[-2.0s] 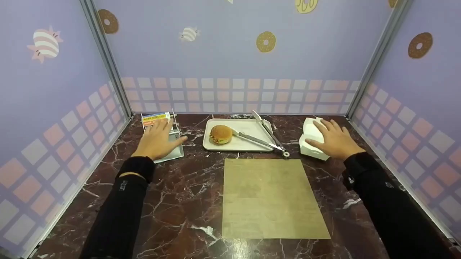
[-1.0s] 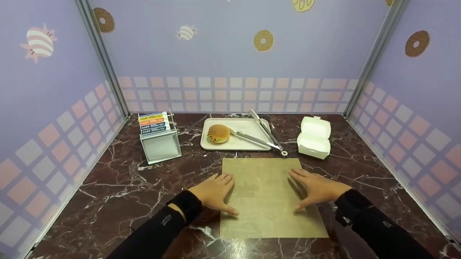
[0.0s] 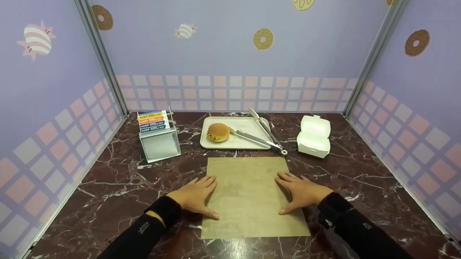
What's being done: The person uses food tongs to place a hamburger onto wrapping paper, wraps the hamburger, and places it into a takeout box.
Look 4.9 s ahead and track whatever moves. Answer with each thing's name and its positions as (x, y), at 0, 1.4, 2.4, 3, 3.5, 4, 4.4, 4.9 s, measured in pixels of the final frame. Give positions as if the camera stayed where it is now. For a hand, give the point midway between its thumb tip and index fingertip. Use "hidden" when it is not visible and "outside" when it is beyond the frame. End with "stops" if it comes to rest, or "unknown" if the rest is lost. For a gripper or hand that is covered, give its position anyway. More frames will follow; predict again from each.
brown wrapping paper: (251, 195) (239, 194) stops
left hand: (215, 195) (199, 147) (204, 147) stops
right hand: (274, 191) (264, 190) (261, 171) (271, 136) (272, 140) (269, 141) (270, 137) (274, 135)

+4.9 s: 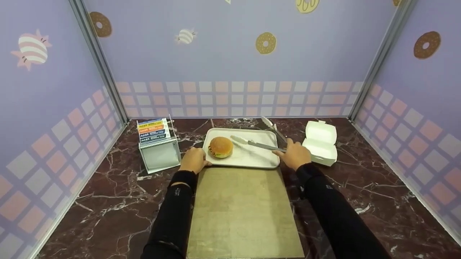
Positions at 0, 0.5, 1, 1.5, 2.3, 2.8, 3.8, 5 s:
hamburger: (220, 147) (220, 147) (220, 147) (220, 146) (238, 142) (245, 145) (242, 190) (238, 201)
metal food tongs: (270, 142) (266, 147) (256, 152) (256, 153) (271, 150) (281, 153) (284, 190) (281, 200)
left hand: (205, 160) (205, 159) (206, 159) (206, 160) (205, 161) (202, 194) (204, 194) unknown
right hand: (279, 143) (277, 147) (267, 151) (263, 152) (282, 152) (296, 153) (303, 184) (300, 195)

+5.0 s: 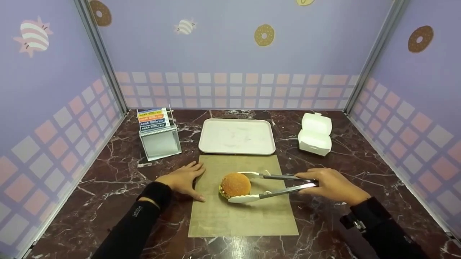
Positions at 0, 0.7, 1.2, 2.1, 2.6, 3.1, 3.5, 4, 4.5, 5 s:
metal food tongs: (277, 186) (276, 159) (260, 136) (257, 134) stops
right hand: (294, 181) (293, 162) (274, 139) (266, 139) (266, 140) (259, 167) (266, 190) (266, 192) unknown

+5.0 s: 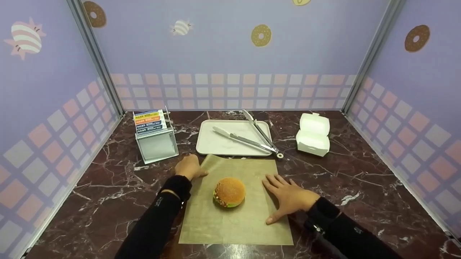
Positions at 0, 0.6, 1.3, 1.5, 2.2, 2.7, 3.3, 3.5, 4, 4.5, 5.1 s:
brown wrapping paper: (235, 199) (234, 197) (230, 190) (229, 191) (238, 193) stops
hamburger: (229, 193) (229, 193) (223, 183) (222, 182) (228, 188) hidden hidden hidden hidden hidden hidden
left hand: (201, 167) (202, 151) (209, 152) (214, 157) (232, 178) (232, 184) (228, 175) (225, 173) (225, 175) stops

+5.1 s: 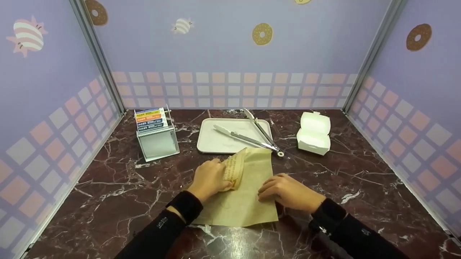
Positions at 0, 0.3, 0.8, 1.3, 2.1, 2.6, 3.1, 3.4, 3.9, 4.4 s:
brown wrapping paper: (237, 191) (233, 187) (228, 183) (224, 180) (222, 177) (219, 182) (220, 185) (226, 184) (235, 178) (236, 180)
left hand: (225, 176) (226, 177) (223, 171) (217, 169) (213, 163) (211, 161) (226, 167) (226, 172) (228, 174) (230, 178)
right hand: (260, 196) (258, 184) (243, 164) (232, 156) (229, 149) (219, 169) (220, 169) (222, 170) (261, 157) (272, 169)

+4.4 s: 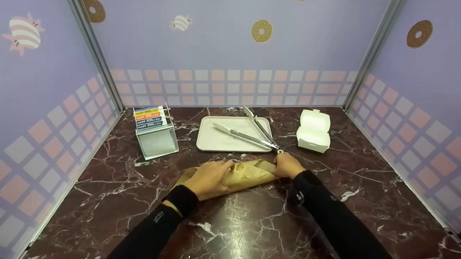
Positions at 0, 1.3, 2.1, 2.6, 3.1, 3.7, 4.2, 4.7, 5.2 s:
brown wrapping paper: (236, 178) (237, 177) (238, 177) (246, 176) (244, 175) (238, 177) (237, 178) (235, 177) (227, 180)
left hand: (229, 176) (229, 179) (231, 179) (243, 178) (241, 173) (237, 169) (237, 161) (232, 160) (224, 152)
right hand: (271, 167) (267, 163) (263, 162) (273, 156) (255, 149) (240, 153) (236, 155) (236, 158) (235, 162)

